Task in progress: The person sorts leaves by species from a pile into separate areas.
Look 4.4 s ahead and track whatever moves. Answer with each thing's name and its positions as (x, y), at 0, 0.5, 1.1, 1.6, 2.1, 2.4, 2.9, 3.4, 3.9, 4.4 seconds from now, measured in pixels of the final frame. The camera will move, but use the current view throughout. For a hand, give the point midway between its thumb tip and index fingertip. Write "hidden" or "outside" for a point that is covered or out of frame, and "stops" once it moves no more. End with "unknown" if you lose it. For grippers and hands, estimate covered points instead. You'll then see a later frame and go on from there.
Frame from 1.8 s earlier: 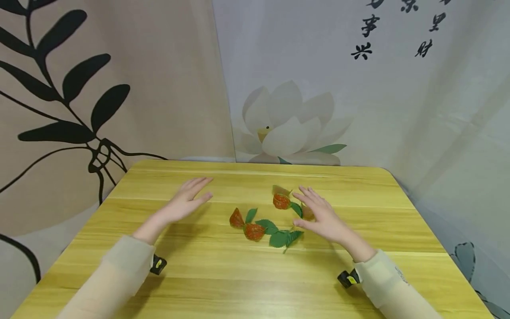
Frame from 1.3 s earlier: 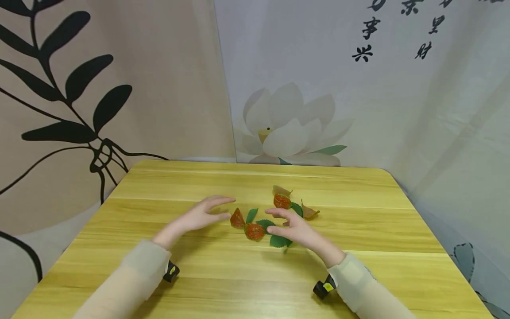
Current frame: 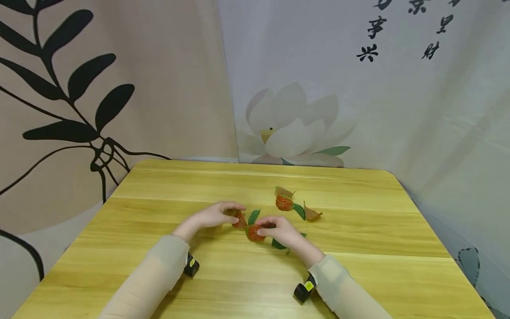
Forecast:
red-orange leaf with green edge: (240, 220) (240, 221) (240, 224) (239, 224) (236, 220) (232, 215) (225, 209) (197, 189) (180, 183) (173, 186)
curled red-orange leaf: (255, 233) (255, 233) (255, 232) (256, 230) (256, 221) (251, 219) (250, 221) stops
left hand: (238, 214) (237, 214) (232, 221) (232, 221) (228, 219) (223, 215) (217, 210) (190, 191) (175, 183) (166, 185)
right hand: (251, 227) (251, 228) (252, 229) (253, 228) (253, 219) (250, 216) (249, 219) stops

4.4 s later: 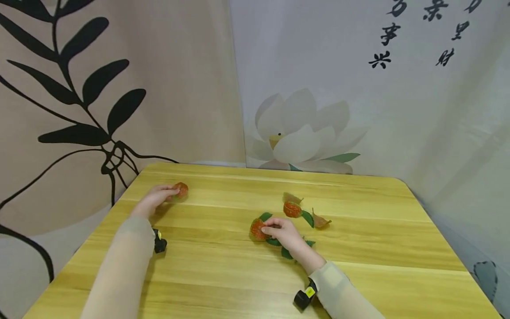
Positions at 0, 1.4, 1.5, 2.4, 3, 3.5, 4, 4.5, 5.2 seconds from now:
curled red-orange leaf: (258, 229) (257, 224) (255, 222) (220, 195) (207, 190) (201, 195) (196, 196) stops
right hand: (258, 227) (256, 223) (254, 220) (217, 192) (204, 188) (198, 191) (193, 192) stops

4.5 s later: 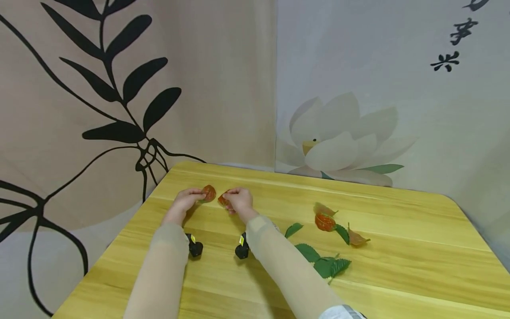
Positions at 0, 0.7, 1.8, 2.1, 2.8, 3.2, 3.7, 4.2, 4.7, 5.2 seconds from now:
left hand: (200, 194) (201, 193) (201, 193) (201, 193) (199, 188) (193, 179) (234, 177) (292, 203) (318, 211) (325, 212)
right hand: (220, 194) (220, 195) (219, 194) (218, 194) (225, 191) (240, 190) (283, 205) (358, 214) (377, 225) (362, 238)

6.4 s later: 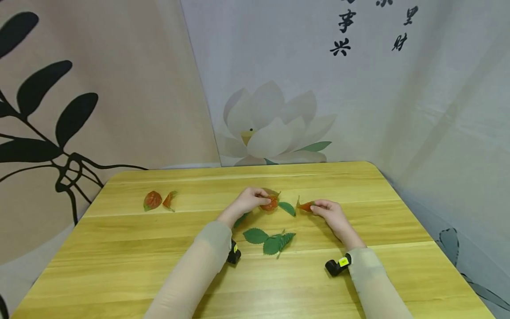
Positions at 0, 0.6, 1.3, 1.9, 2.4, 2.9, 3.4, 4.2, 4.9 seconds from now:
round red-orange leaf: (269, 204) (272, 194) (237, 190) (216, 193) (200, 194) (191, 195) (188, 197) stops
left hand: (266, 200) (267, 191) (232, 186) (210, 189) (194, 189) (187, 192) (184, 193) stops

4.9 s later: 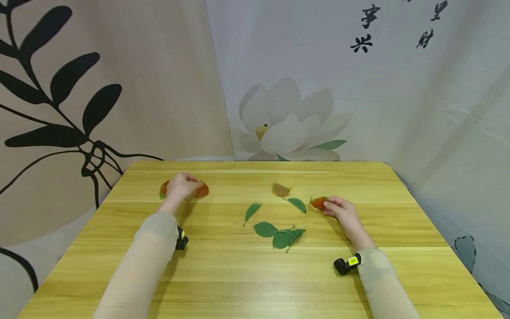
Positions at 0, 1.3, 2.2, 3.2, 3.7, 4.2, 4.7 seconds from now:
folded orange-brown leaf: (319, 203) (243, 184) (217, 186) (212, 191) stops
left hand: (195, 183) (196, 184) (194, 185) (193, 184) (192, 184) (189, 180) (205, 174)
right hand: (320, 202) (245, 179) (218, 184) (212, 193) (212, 192) (225, 183) (257, 177)

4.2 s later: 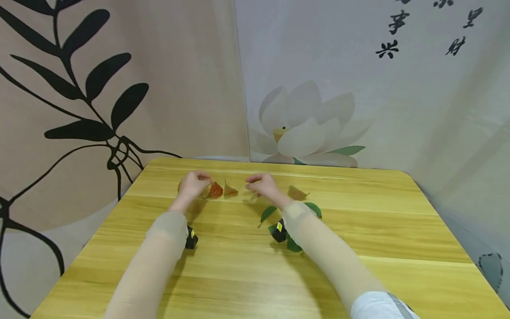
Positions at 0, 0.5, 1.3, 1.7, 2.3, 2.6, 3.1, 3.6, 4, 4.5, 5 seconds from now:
orange leaf with tan underside: (297, 193) (297, 193) (297, 193) (297, 193) (293, 192) (294, 190) (294, 186) (285, 183) (275, 183) (263, 184) (256, 185)
left hand: (207, 179) (223, 173) (260, 199) (263, 203) (264, 209) stops
right hand: (242, 183) (274, 178) (287, 186) (288, 188) (287, 193) (288, 195) (290, 188) (281, 180) (271, 179) (259, 180) (251, 180)

